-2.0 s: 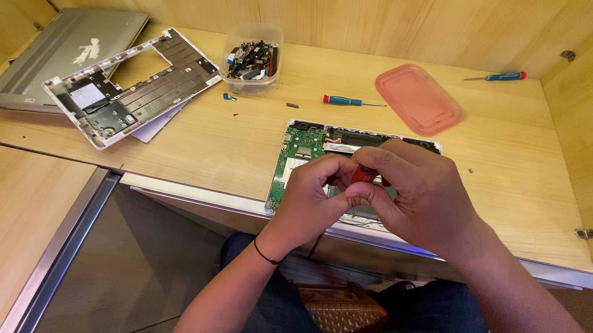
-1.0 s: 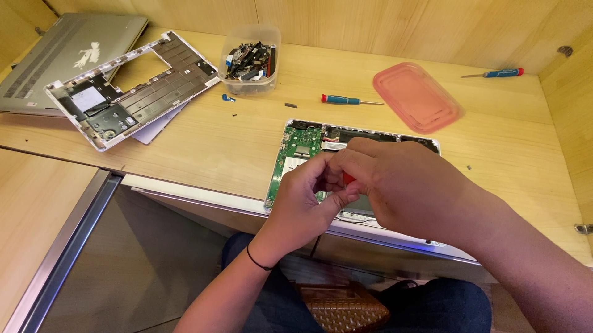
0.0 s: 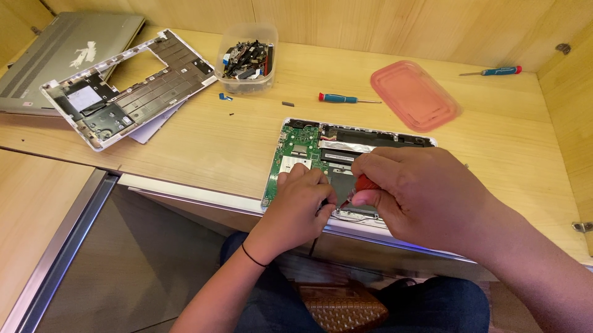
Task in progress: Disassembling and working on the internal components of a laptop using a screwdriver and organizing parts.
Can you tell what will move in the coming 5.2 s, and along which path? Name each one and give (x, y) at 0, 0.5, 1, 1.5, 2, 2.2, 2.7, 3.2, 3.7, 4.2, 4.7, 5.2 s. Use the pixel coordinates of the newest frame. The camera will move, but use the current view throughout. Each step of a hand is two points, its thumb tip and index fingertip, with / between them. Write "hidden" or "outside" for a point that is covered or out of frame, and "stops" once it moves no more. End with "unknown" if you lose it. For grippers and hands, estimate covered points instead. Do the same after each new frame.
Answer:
red-handled screwdriver: (361, 188) (347, 197) (349, 192) (355, 178) (346, 190) (349, 190) (346, 192) (341, 195) (340, 194) (336, 191) (346, 197) (344, 192)
left hand: (332, 208)/(332, 208) (332, 209)/(329, 210) (333, 208)/(328, 208) (349, 198)/(348, 182) (353, 198)/(346, 193) (351, 201)/(351, 179) (355, 204)/(350, 191) (359, 205)/(348, 195) (356, 202)/(349, 195) (347, 199)/(345, 195) (353, 205)/(348, 196) (355, 207)/(350, 193)
right hand: (358, 193)/(371, 191) (356, 204)/(357, 193) (326, 204)/(380, 199) (333, 196)/(387, 178) (368, 186)/(345, 178) (395, 189)/(337, 175) (359, 195)/(357, 181) (357, 193)/(356, 188) (373, 194)/(347, 187) (377, 189)/(351, 184) (390, 193)/(355, 191) (368, 190)/(362, 187)

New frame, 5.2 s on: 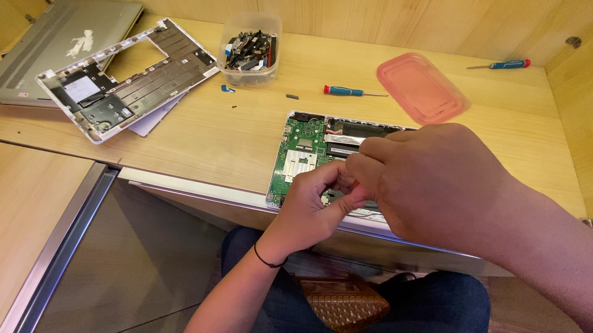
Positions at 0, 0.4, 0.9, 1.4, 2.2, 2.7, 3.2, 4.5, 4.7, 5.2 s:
red-handled screwdriver: (353, 187) (346, 189) (301, 198) (350, 197) (355, 207) (351, 207) (351, 208) (348, 217) (348, 213) (349, 208)
thin metal drive bracket: hidden hidden (363, 207) (374, 211) (383, 213) (384, 213) (383, 214) (358, 197) (367, 203) (383, 216)
left hand: (364, 202)/(359, 188) (362, 196)/(358, 185) (321, 202)/(318, 183) (342, 204)/(350, 191) (336, 211)/(351, 203) (334, 210)/(351, 203) (335, 209)/(352, 204) (332, 222)/(346, 208) (331, 218)/(345, 206) (328, 211)/(346, 199)
right hand: (377, 185)/(372, 182) (395, 183)/(367, 192) (396, 211)/(395, 209) (390, 213)/(394, 217) (396, 214)/(396, 216) (398, 208)/(399, 213) (397, 214)/(399, 218) (381, 180)/(379, 185) (391, 197)/(394, 201) (398, 217)/(398, 219)

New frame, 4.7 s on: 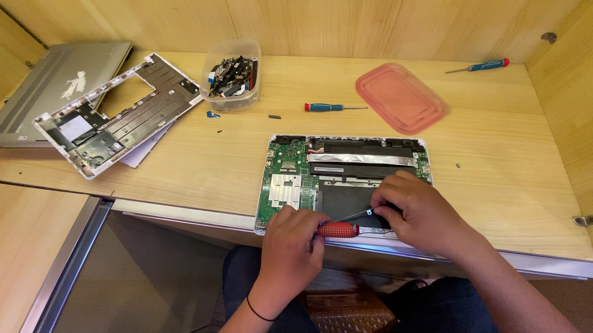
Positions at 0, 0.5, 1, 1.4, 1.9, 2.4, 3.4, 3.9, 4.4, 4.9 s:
red-handled screwdriver: (332, 229) (332, 224) (331, 223) (331, 223) (319, 245) (337, 256) (373, 277) (376, 307) (376, 282) (377, 276)
thin metal drive bracket: (352, 216) (366, 230) (366, 234) (354, 245) (355, 245) (356, 226) (353, 224) stops
left hand: (315, 235)/(327, 222) (312, 229)/(328, 215) (313, 225)/(328, 214) (312, 225)/(327, 213) (301, 244)/(320, 230) outside (356, 271)/(373, 240) (365, 287)/(377, 265) (356, 279)/(372, 246) (360, 278)/(373, 242)
right hand: (375, 209)/(378, 213) (380, 230)/(381, 232) (378, 238)/(381, 241) (375, 255)/(381, 255) (376, 253)/(372, 250) (385, 227)/(382, 229) (380, 223)/(378, 221) (379, 222)/(386, 226) stops

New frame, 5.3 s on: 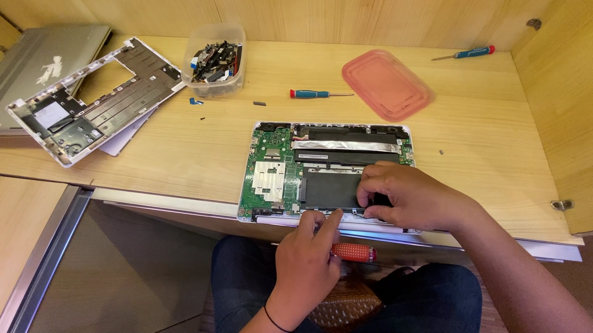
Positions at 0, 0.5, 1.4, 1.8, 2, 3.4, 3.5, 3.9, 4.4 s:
red-handled screwdriver: (346, 252) (350, 255) (353, 254) (352, 269) (333, 282) (366, 317) (368, 320) (417, 301) (491, 253)
thin metal drive bracket: (335, 210) (336, 211) (334, 211) (333, 210) (333, 210) (328, 211) (328, 211) (328, 211) (348, 211)
left hand: (331, 256)/(338, 212) (331, 256)/(344, 231) (340, 252)/(343, 211) (337, 259)/(347, 226) (322, 265)/(332, 238) (353, 329)/(372, 305) outside/(371, 319) (343, 292)/(353, 260) (336, 216)/(348, 213)
right hand: (366, 215)/(367, 210) (364, 210)/(365, 214) (365, 214)/(367, 215) (364, 213)/(367, 213) (364, 207)/(369, 211) (340, 325)/(334, 289) (357, 325)/(368, 279) (420, 308)/(466, 290) (506, 256)/(555, 241)

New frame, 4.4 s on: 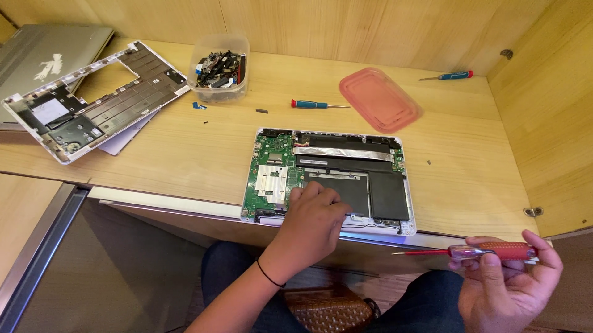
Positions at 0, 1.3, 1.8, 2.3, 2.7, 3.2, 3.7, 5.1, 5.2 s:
red-handled screwdriver: (477, 252) (502, 201) (481, 201) (479, 195) (480, 192) (453, 183) (445, 202) (431, 237) (435, 238)
open laptop base with motherboard: (329, 179) (329, 179) (329, 179) (329, 179) (333, 180) (350, 190) (355, 215) (334, 229) (335, 229)
left hand: (336, 218)/(347, 215) (256, 112)/(257, 112) (246, 115)/(248, 112) (248, 121)/(255, 119) (252, 126)/(262, 123) (277, 144)/(287, 138) (277, 170)/(284, 162) (262, 184)/(270, 167) (256, 196)/(264, 176)
right hand: (490, 253)/(531, 240) (508, 184)/(526, 164) (478, 179)/(475, 165) (471, 181)/(477, 165) (472, 181)/(477, 164) (439, 194)/(433, 175) (436, 216)/(426, 197) (421, 258)/(419, 232) (422, 258)/(422, 232)

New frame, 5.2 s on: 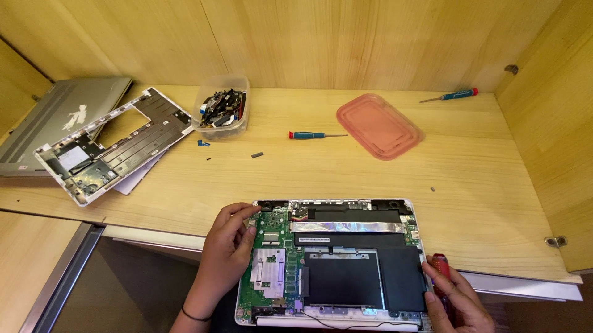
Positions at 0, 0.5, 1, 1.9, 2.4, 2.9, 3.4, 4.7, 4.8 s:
red-handled screwdriver: (441, 271) (441, 273) (451, 266) (426, 235) (431, 184) (439, 159) (410, 163) (404, 171) (404, 172)
open laptop base with motherboard: (334, 263) (335, 260) (338, 245) (334, 209) (329, 208) stops
thin metal drive bracket: hidden hidden hidden (331, 240) (341, 242) (312, 201) (339, 205) (348, 221) (349, 222)
left hand: (252, 231)/(259, 210) (251, 277)/(241, 244) (248, 266)/(240, 224) (269, 225)/(253, 197) (333, 243)/(336, 243) (305, 203)/(306, 199) (316, 210)/(313, 209) (349, 252)/(349, 245) (349, 251)/(350, 245)
right hand: (428, 293)/(426, 264) (427, 296)/(430, 266) (445, 285)/(441, 246) (419, 256)/(404, 231) (427, 157)/(414, 151) (436, 137)/(432, 128) (404, 151)/(399, 121) (392, 160)/(385, 135) (392, 160)/(385, 135)

